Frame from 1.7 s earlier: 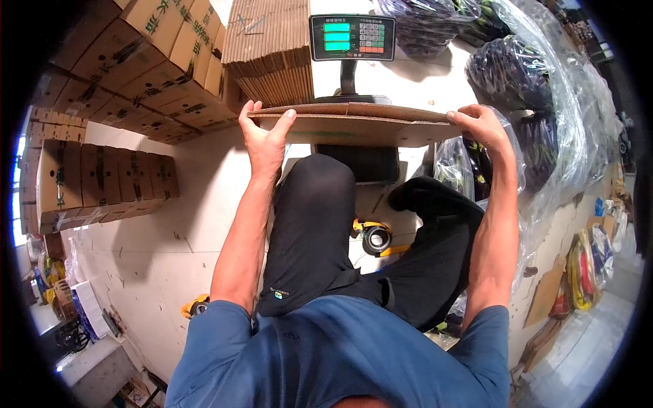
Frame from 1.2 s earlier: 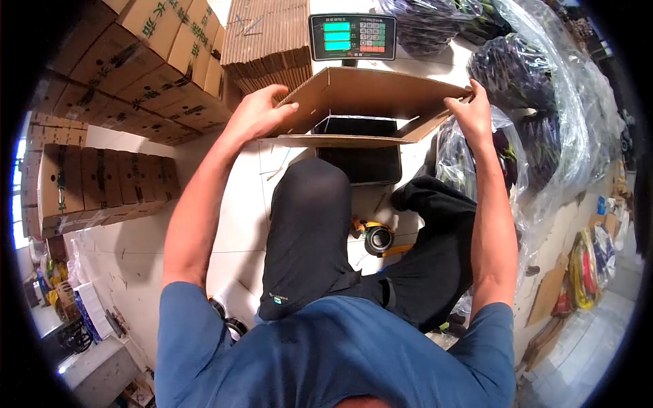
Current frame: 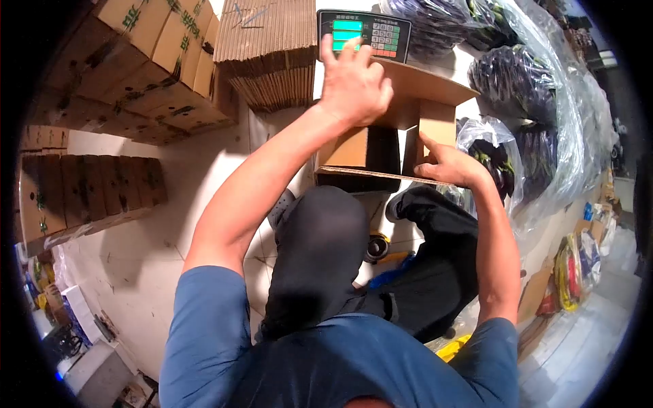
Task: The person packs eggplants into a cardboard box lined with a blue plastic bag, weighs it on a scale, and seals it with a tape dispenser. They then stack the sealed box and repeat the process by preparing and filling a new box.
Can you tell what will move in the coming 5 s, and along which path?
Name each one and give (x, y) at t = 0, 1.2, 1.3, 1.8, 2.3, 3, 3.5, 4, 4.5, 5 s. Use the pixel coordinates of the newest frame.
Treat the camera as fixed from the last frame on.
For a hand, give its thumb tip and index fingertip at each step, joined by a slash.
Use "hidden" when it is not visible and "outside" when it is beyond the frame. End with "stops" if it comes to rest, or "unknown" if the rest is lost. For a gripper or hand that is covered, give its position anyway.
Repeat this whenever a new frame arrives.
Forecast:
brown cardboard box: (393, 128) (384, 132) (383, 131) (376, 132) (372, 132) (378, 139) (386, 130) (384, 131) stops
yellow tape dispenser: (377, 246) (377, 246) (377, 246) (377, 246) (377, 246) (371, 242) (452, 189) (435, 125) stops
left hand: (386, 91)/(381, 72) (344, 123)/(323, 99) (342, 114)/(319, 93) (343, 112)/(330, 98) (340, 114)/(331, 100) (341, 112)/(330, 98) (342, 113)/(328, 99) (336, 113)/(323, 100) (388, 108)/(396, 119) (371, 100)/(373, 106)
right hand: (418, 169)/(421, 133) (433, 109)/(450, 97) (431, 112)/(448, 97) (433, 117)/(448, 104) (460, 129)/(449, 128) (376, 241)/(375, 239) (472, 199)/(474, 163) (446, 142)/(459, 116) stops

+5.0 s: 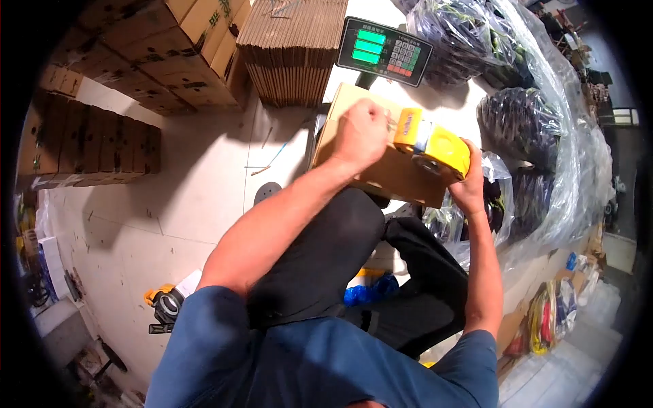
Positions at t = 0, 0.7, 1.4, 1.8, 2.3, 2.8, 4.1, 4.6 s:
brown cardboard box: (386, 151) (386, 151) (380, 152) (373, 146) (365, 139) (372, 141) (395, 147) (384, 143)
yellow tape dispenser: (433, 145) (407, 135) (410, 139) (415, 141) (413, 139) (415, 142) (474, 179) (449, 174)
left hand: (379, 110)/(380, 117) (274, 108)/(276, 113) (314, 144)/(305, 138) (324, 106)/(338, 94) (329, 144)/(323, 85) (343, 144)/(348, 85) (344, 147)/(351, 109) (435, 180)/(441, 134)
right hand: (443, 165)/(462, 139) (440, 165)/(455, 140) (439, 158)/(450, 145) (441, 159)/(450, 150) (439, 156)/(447, 148) (440, 157)/(447, 147) (484, 193)/(495, 178) (437, 185)/(448, 171)

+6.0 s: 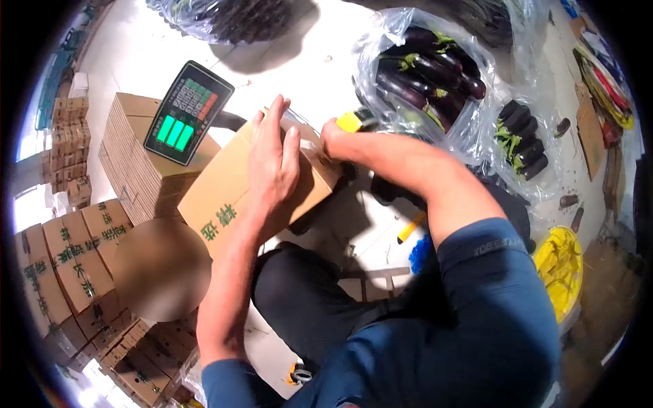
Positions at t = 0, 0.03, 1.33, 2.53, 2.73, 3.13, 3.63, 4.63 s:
brown cardboard box: (260, 184) (259, 182) (259, 170) (286, 174) (275, 187) (264, 180) (253, 184) (286, 230)
yellow tape dispenser: (354, 122) (354, 121) (334, 108) stops
blue plastic bag: hidden hidden hidden hidden hidden hidden (462, 256) (475, 251)
left hand: (293, 131)/(279, 99) (289, 130)/(274, 100) (210, 138)/(196, 112) (237, 207)/(254, 202) (250, 227)/(265, 225) (255, 242)/(261, 240) (201, 269)/(201, 259) (285, 286)/(279, 257)
right hand: (337, 144)/(337, 137) (336, 144)/(336, 136) (291, 93)/(285, 89) (325, 115)/(326, 125) (317, 136)/(319, 145) (305, 123)/(320, 120) (493, 200)/(493, 193) (487, 237)/(491, 235)

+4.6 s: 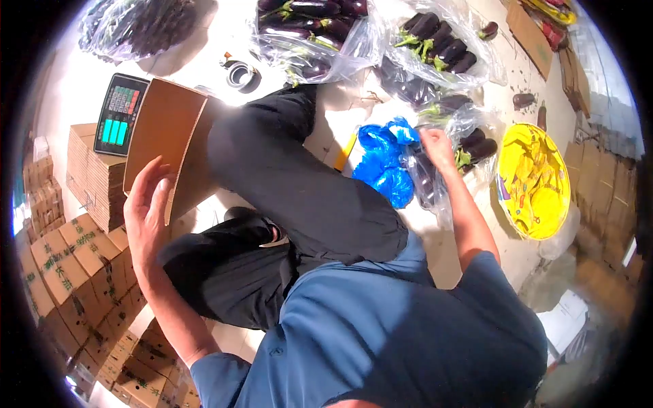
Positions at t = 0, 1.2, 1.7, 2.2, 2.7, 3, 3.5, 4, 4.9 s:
blue plastic bag: (402, 143) (408, 143) (387, 127) (382, 120) (399, 93) (408, 108) (143, 92) (67, 177) (141, 181)
left hand: (164, 180)/(160, 159) (192, 183)/(185, 158) (187, 191)/(179, 166) (200, 179)/(191, 154) (200, 167)/(193, 142) (197, 176)/(190, 149) (227, 198)/(140, 98) (105, 125)/(115, 115) (145, 178)/(147, 169)
right hand: (419, 132)/(427, 132) (427, 133)/(437, 139) (404, 151)/(418, 135) (397, 130)/(404, 123) (436, 58)/(424, 57) (429, 44)/(431, 61) unknown

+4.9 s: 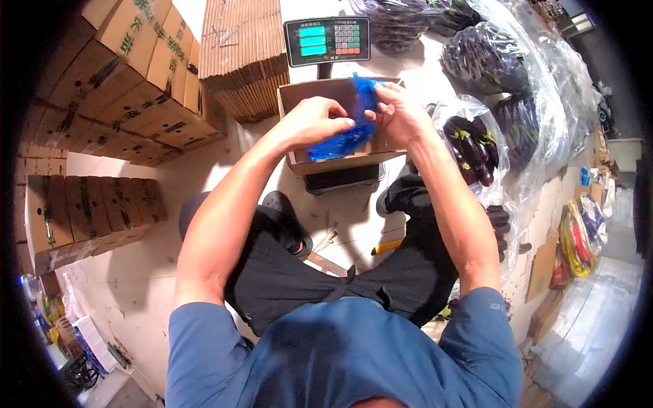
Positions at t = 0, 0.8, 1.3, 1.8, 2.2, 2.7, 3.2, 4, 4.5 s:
blue plastic bag: (349, 128) (344, 111) (346, 100) (343, 136) (353, 169) (345, 160) (340, 132) (346, 134) (346, 132)
left hand: (351, 130)/(345, 121) (326, 93)/(320, 91) (252, 81)/(259, 75) (212, 143)/(216, 132) (261, 181)/(265, 175) (251, 171)/(253, 166) (250, 119)/(250, 120) (276, 128)/(287, 133) (269, 148)/(285, 147)
right hand: (379, 84)/(371, 83) (419, 91)/(415, 100) (446, 92)/(445, 93) (438, 136)/(441, 139) (437, 159)/(438, 153) (432, 142)/(435, 145) (440, 97)/(431, 100) (402, 102)/(394, 113) (419, 126)/(402, 128)

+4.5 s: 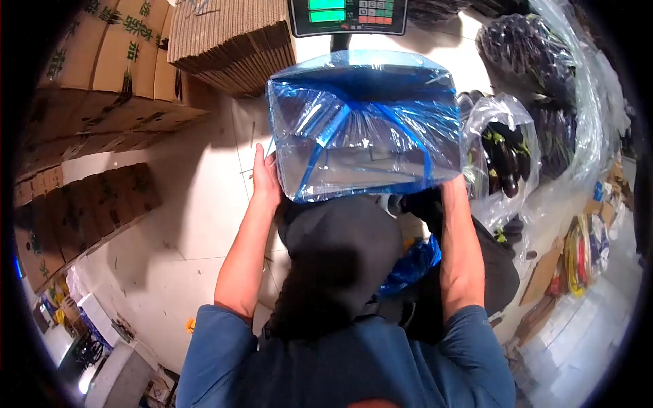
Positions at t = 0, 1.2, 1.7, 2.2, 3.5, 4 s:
brown cardboard box: (364, 128) (362, 115) (362, 115) (362, 115) (424, 123) (426, 120)
blue plastic bag: (364, 128) (364, 120) (380, 139) (356, 109) (433, 123) (432, 119)
left hand: (265, 143)/(285, 140) (290, 181)/(282, 180) (311, 147)/(331, 124) (301, 162)/(301, 150) (419, 193)/(423, 159) (417, 200)/(425, 166)
right hand: (456, 132)/(434, 129) (422, 168)/(423, 164) (437, 136)/(417, 115) (373, 124)/(379, 110) (512, 137)/(518, 128) (518, 134)/(521, 124)

